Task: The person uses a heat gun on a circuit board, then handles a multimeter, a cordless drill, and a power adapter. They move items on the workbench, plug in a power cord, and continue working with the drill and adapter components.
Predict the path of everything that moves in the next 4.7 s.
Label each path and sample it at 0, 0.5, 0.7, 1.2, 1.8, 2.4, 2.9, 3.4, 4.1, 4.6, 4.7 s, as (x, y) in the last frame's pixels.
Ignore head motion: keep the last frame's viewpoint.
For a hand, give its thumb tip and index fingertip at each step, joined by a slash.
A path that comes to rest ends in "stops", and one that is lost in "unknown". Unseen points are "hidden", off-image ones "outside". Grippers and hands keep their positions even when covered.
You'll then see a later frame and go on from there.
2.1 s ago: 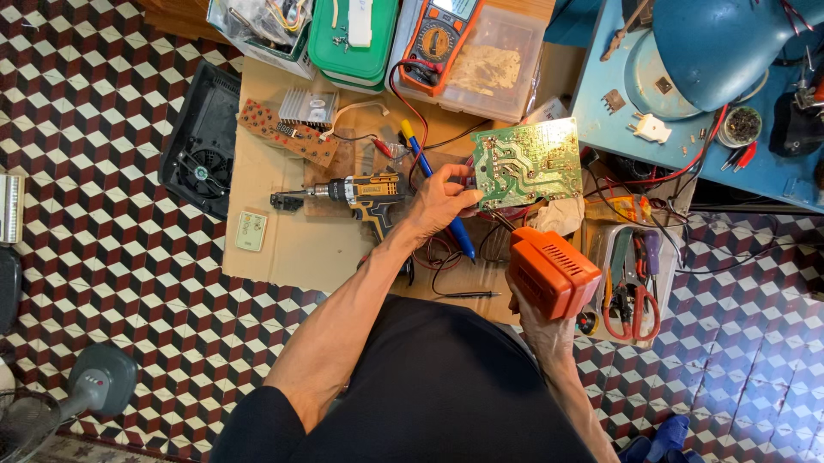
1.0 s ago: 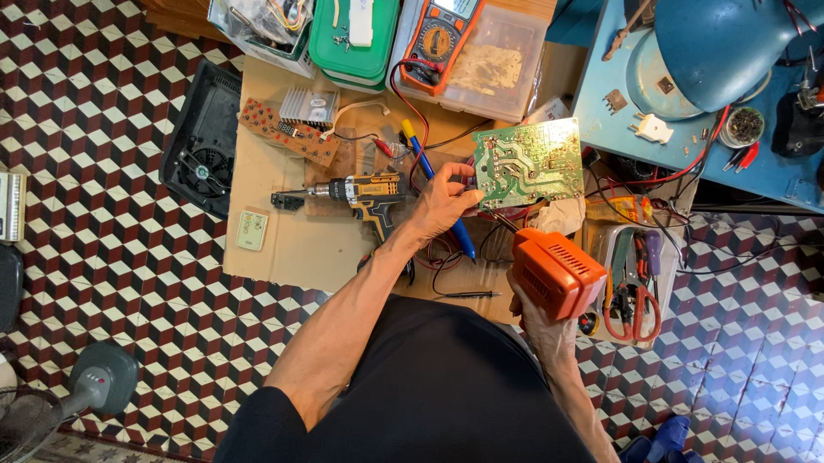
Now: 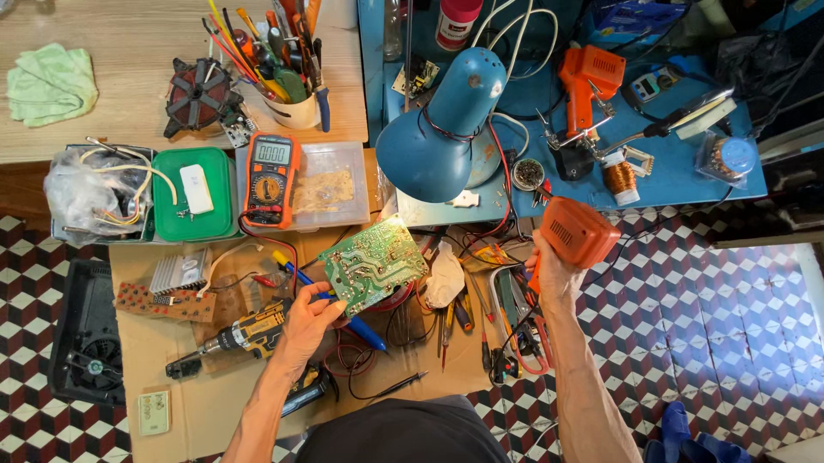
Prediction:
green and brown circuit board: (375, 265) (385, 261) (387, 252) (390, 251) (390, 251) (390, 251) (393, 253) (391, 250) (376, 251) (384, 253) (389, 256)
orange soldering gun: (575, 235) (584, 258) (514, 309) (447, 335) (445, 335) (443, 337) (456, 335) (441, 338) (522, 343) (560, 314) (558, 312)
left hand: (340, 303)/(333, 287) (352, 296)/(346, 280) (353, 293)/(347, 279) (358, 292)/(351, 276) (359, 292)/(350, 275) (359, 292)/(351, 275) (361, 294)/(351, 278) (360, 293)/(349, 276) (347, 292)/(340, 277) (353, 295)/(343, 278) (360, 295)/(349, 276)
right hand: (536, 232)/(546, 231) (542, 256)/(552, 251) (475, 323)/(481, 312) (423, 360)/(428, 358) (417, 355)/(427, 354) (418, 359)/(421, 355) (444, 359)/(436, 347) (415, 362)/(423, 337) (515, 358)/(541, 347) (551, 338)/(583, 333) (549, 335)/(580, 329)

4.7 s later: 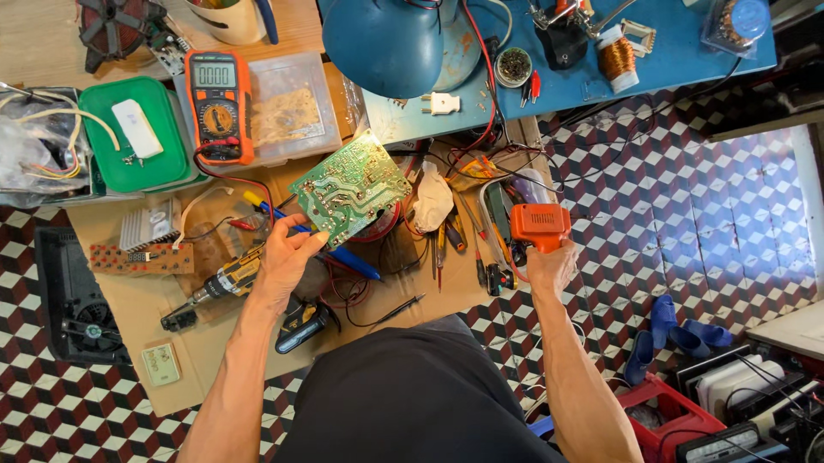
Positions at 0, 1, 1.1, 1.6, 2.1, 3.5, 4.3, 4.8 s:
green and brown circuit board: (350, 189) (406, 159) (425, 157) (464, 136) (465, 129) (407, 251) (391, 208) (390, 213)
left hand: (324, 234)/(311, 216) (356, 192)/(342, 165) (372, 186)/(359, 160) (401, 158)/(401, 140) (397, 153)/(394, 131) (310, 306)/(322, 287) (299, 252)/(272, 233) (332, 257)/(327, 237)
right hand: (531, 249)/(562, 239) (454, 161)/(446, 150) (475, 157)/(469, 144) (516, 147)/(515, 130) (503, 147)/(510, 131) (451, 228)/(425, 208) (432, 233)/(430, 199) (427, 245)/(435, 205)

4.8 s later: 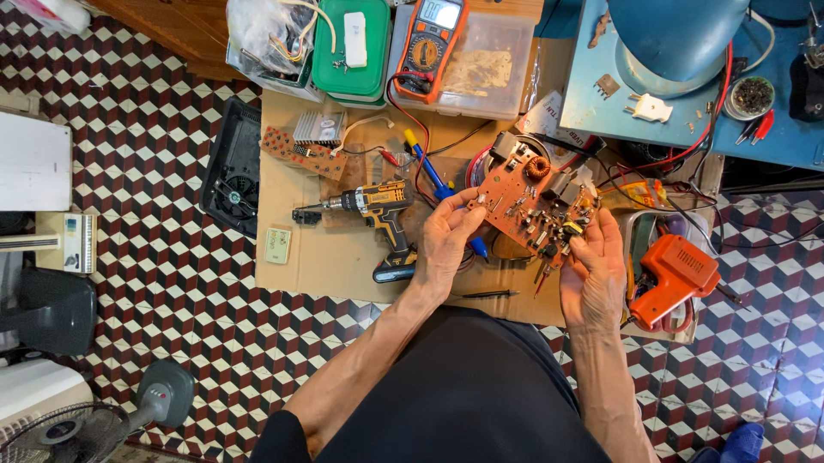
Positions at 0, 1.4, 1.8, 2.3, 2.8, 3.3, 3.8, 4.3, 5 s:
green and brown circuit board: (537, 199) (518, 182) (534, 196) (524, 199) stops
left hand: (479, 212)/(478, 193) (473, 172)/(468, 165) (544, 149)/(542, 131) (644, 99)/(648, 70) (647, 76)/(653, 60) (311, 186)/(310, 166) (283, 203)/(302, 217) (339, 237)/(336, 207) (370, 233)/(371, 184)
right hand: (574, 244)/(597, 208) (550, 228)/(592, 193) (591, 253)/(622, 227) (643, 282)/(652, 266) (632, 259)/(636, 240) (641, 243)/(635, 230) (505, 276)/(484, 292) (441, 319)/(466, 306) (414, 319)/(432, 300)

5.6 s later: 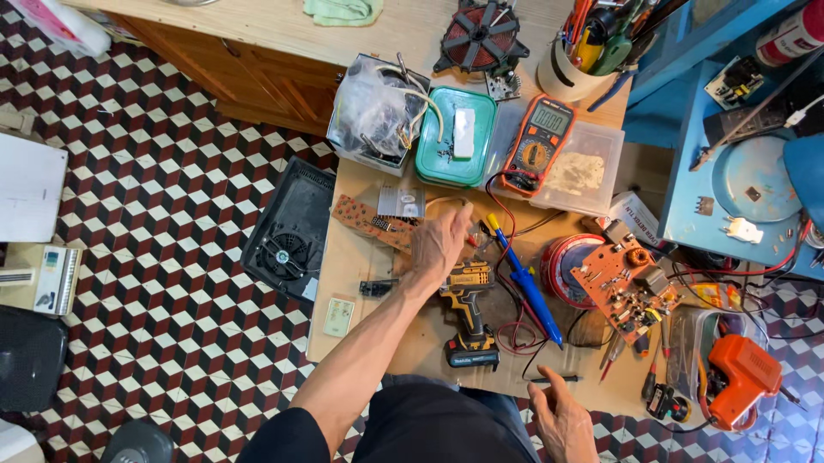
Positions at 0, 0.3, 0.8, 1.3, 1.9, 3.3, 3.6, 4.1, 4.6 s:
orange multimeter: (536, 145) (536, 145) (535, 145) (585, 146) (583, 160) stops
left hand: (465, 216)/(459, 224) (455, 162)/(446, 145) (537, 189)/(520, 139) (588, 187)/(573, 124) (494, 238)/(491, 247) (345, 267)/(347, 263) (359, 241)/(355, 225) (446, 176)/(438, 158) (430, 180)/(419, 160)
right hand: (533, 390)/(544, 370) (537, 390)/(547, 375) (560, 343)/(557, 326) (581, 324)/(576, 307) (554, 303)/(547, 288) (505, 330)/(508, 312) (500, 337)/(501, 320) (504, 328)/(505, 312) (481, 182)/(490, 173)

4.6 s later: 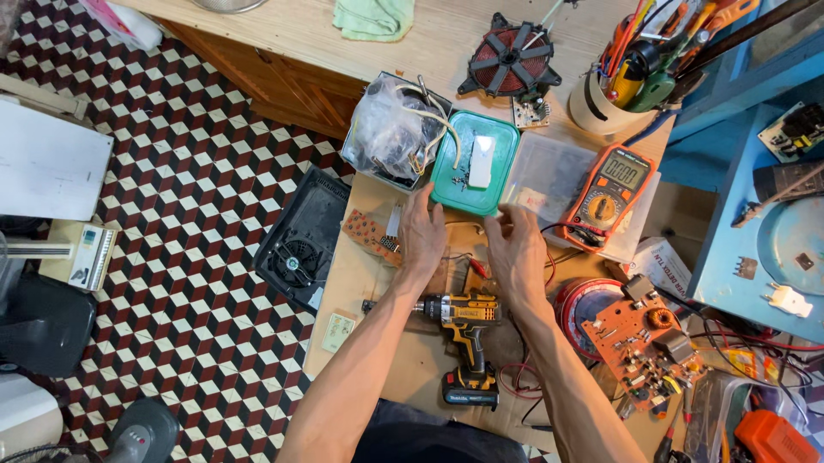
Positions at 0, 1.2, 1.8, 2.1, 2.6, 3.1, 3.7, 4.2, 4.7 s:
small white rectangular block: (482, 161) (542, 178) (555, 168) stops
long narrow brown circuit board: (375, 237) (375, 237) (375, 237) (375, 237) (375, 237) (375, 237) (390, 242) (387, 205) (406, 227)
finned aluminium heat sink: (394, 223) (394, 223) (394, 223) (394, 223) (394, 223) (394, 223) (394, 223) (402, 215) (409, 208)
left hand: (438, 205)/(429, 183) (429, 186)/(426, 176) (388, 224)/(393, 214) (306, 292)/(330, 300) (352, 324)/(347, 319) (364, 316)/(357, 292) (394, 248)/(395, 253) (388, 214)/(390, 217) (408, 266)/(398, 245)
right hand: (489, 218)/(501, 208) (525, 191)/(551, 188) (507, 226)/(507, 221) (498, 330)/(492, 351) (483, 393)/(482, 388) (475, 411)/(476, 404) (479, 419)/(482, 412) (478, 416)/(481, 411) (483, 427)/(484, 420)

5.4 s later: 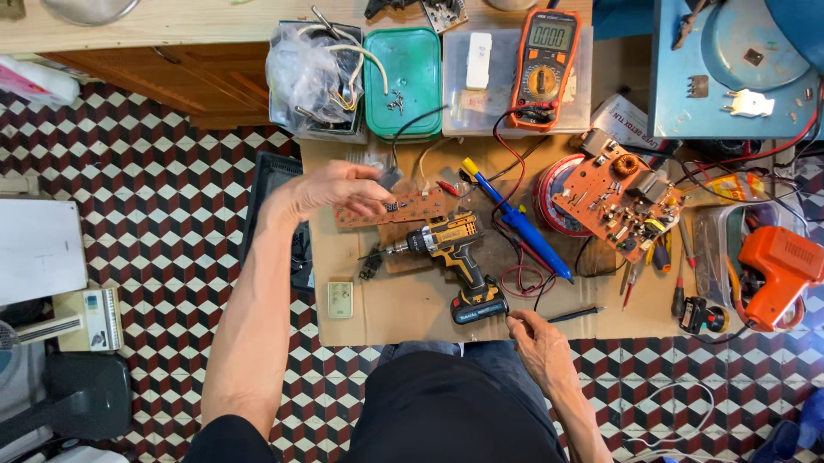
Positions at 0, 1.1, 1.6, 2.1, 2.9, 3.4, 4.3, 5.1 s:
green and brown circuit board: (618, 199) (618, 199) (618, 199) (618, 199) (618, 199) (640, 214) (396, 162) (531, 186)
small round black fan: (390, 176) (384, 148) (384, 148) (384, 148) (384, 148) (384, 148) hidden hidden
left hand: (382, 196)/(385, 187) (501, 229)/(503, 253) (661, 271)/(654, 270) (636, 264)/(631, 275) (591, 214)/(561, 205) (579, 230)/(580, 231) (377, 194)/(369, 192) (684, 210)/(693, 129)
right hand: (511, 320)/(511, 316) (798, 250)/(774, 246) outside outside (737, 193)/(709, 181) (717, 211)/(695, 201) (632, 353)/(627, 341) (775, 339)/(755, 325)

